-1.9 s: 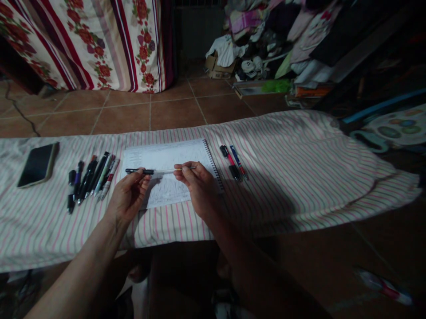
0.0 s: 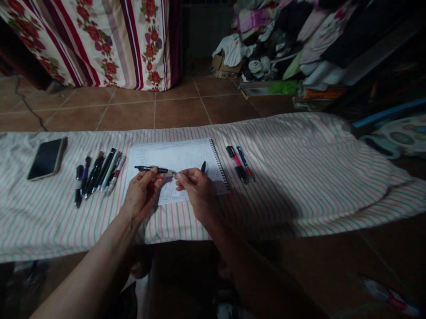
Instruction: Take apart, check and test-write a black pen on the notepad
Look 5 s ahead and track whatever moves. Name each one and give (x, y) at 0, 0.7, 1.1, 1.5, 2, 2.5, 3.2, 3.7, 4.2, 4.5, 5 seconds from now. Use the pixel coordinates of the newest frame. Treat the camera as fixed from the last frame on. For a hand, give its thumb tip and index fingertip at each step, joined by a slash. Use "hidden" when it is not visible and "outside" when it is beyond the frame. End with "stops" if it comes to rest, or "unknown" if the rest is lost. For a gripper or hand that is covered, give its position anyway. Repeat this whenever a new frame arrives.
black retractable pen: (152, 169) (153, 170) (152, 170) (158, 179) (162, 180) (165, 188) (160, 193) (154, 190) (164, 187) (163, 187) (162, 183)
black pen grip and tip section: (203, 168) (203, 168) (203, 168) (203, 168) (203, 168) (203, 168) (203, 168) (202, 168) (202, 168) (197, 170) (183, 167)
thin pen ink refill: (176, 174) (175, 175) (178, 173) (184, 175) (184, 177) (188, 178) (180, 179) (169, 177) (178, 176) (176, 174) (174, 169)
left hand: (157, 171)/(156, 170) (161, 170)/(157, 173) (159, 173)/(152, 164) (164, 182)/(158, 177) (156, 179)/(166, 176) (162, 191)/(171, 183) (171, 192)/(176, 189) (165, 185)/(167, 185) (173, 183)/(175, 181) (173, 181)/(175, 181) (173, 176)/(175, 181)
right hand: (177, 173)/(180, 175) (178, 174)/(181, 177) (178, 173)/(182, 174) (184, 174)/(187, 174) (185, 177)/(189, 176) (185, 179)/(189, 177) (175, 182)/(177, 180) (194, 165)/(195, 163) (195, 169)/(204, 167) (196, 167)/(196, 169) (185, 165)/(185, 169)

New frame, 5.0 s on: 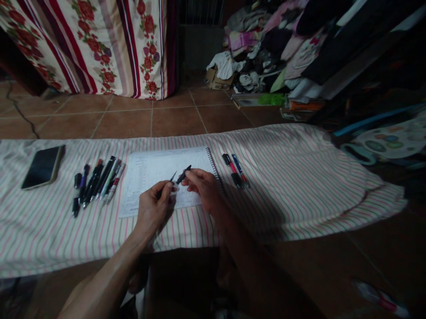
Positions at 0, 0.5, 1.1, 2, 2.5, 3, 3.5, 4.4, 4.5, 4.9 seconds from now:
black retractable pen: (162, 191) (164, 192) (164, 193) (164, 194) (164, 194) (166, 195) (169, 196) (171, 196) (171, 196) (173, 193)
black pen grip and tip section: (184, 175) (182, 174) (183, 176) (184, 177) (184, 177) (187, 176) (199, 169) (192, 175) stops
thin pen ink refill: (174, 176) (175, 175) (174, 177) (175, 179) (176, 179) (177, 179) (180, 183) hidden hidden hidden
left hand: (173, 183)/(175, 188) (175, 184)/(177, 184) (175, 184)/(177, 189) (175, 186)/(178, 190) (174, 186)/(177, 192) (176, 186)/(179, 192) (179, 190)/(181, 192) stops
right hand: (185, 172)/(184, 176) (183, 173)/(182, 174) (179, 176)/(179, 174) (178, 181)/(178, 177) (178, 178)/(178, 178) (181, 176)/(181, 176) (194, 167)/(193, 169) (187, 175)/(186, 174) (187, 175)/(186, 174) (183, 178)/(183, 177)

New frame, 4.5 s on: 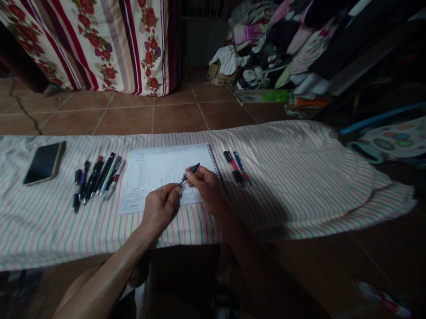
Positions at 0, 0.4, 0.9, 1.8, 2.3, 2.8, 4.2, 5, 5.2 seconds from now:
black retractable pen: (170, 193) (173, 191) (175, 189) (174, 186) (174, 187) (174, 186) (180, 199) (176, 196) (175, 193)
left hand: (180, 189)/(182, 190) (180, 188)/(183, 187) (178, 194)/(184, 185) (178, 189)/(177, 179) (178, 189)/(179, 184) (174, 189)/(177, 185) (175, 206)/(180, 195) (183, 195)/(184, 204) (182, 195)/(180, 190)
right hand: (187, 172)/(186, 171) (183, 176)/(183, 175) (184, 175)/(183, 174) (180, 178)/(183, 177) (179, 177)/(182, 178) (177, 180)/(179, 180) (181, 189)/(188, 209) (187, 180)/(182, 173) (183, 179)/(183, 176)

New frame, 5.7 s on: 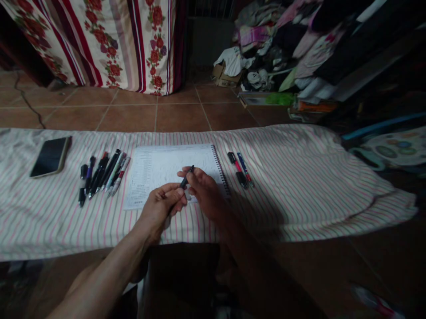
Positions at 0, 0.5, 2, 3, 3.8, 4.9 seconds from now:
black retractable pen: (181, 187) (181, 187) (182, 186) (185, 188) (186, 196) (183, 192)
left hand: (186, 190)/(186, 191) (186, 190)/(177, 186) (186, 191)/(183, 191) (188, 190)/(191, 196) (189, 194)/(195, 201) (191, 195)/(190, 192)
right hand: (187, 173)/(183, 174) (183, 179)/(184, 176) (186, 175)/(187, 174) (187, 179)/(186, 175) (199, 172)/(194, 170) (195, 173)/(192, 172)

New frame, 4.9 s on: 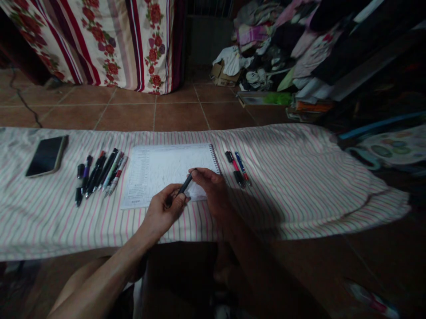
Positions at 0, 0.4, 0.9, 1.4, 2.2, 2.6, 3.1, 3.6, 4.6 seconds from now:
left hand: (188, 194)/(187, 191) (183, 190)/(190, 193) (187, 196)/(192, 200) (184, 196)/(185, 192) (183, 194)/(186, 196) (184, 197)/(189, 202) (186, 198)/(191, 204) (187, 195)/(191, 202) (184, 191)/(188, 200)
right hand: (192, 172)/(189, 171) (197, 169)/(191, 166) (191, 176)/(186, 169) (186, 175)/(185, 172) (188, 171)/(183, 170) (194, 174)/(184, 170) (200, 171)/(192, 168) (195, 169)/(189, 170) (187, 175)/(178, 171)

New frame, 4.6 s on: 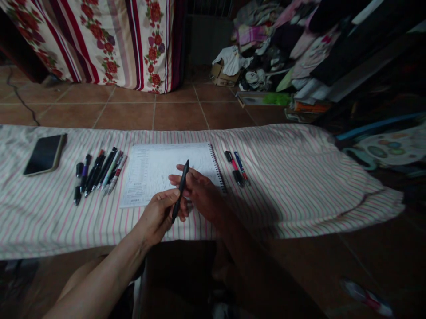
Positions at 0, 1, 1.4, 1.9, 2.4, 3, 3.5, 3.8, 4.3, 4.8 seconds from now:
black retractable pen: (180, 191) (188, 187) (185, 185) (189, 188) (190, 189) (189, 191) (217, 183) (202, 192) (203, 195) (199, 196)
left hand: (185, 190)/(189, 199) (186, 198)/(189, 183) (184, 197)/(186, 181) (188, 209)/(190, 189) (193, 216)/(198, 205) (196, 227)/(198, 196) (188, 241)/(198, 229) (176, 233)/(184, 221) (170, 230)/(175, 218) (169, 228)/(173, 217)
right hand: (187, 174)/(178, 170) (197, 166)/(205, 156) (191, 173)/(187, 163) (190, 178)/(181, 170) (179, 194)/(178, 174) (183, 185)/(176, 170) (189, 175)/(196, 175) (175, 189)/(176, 190) (179, 194)/(182, 200) (177, 196)/(177, 201)

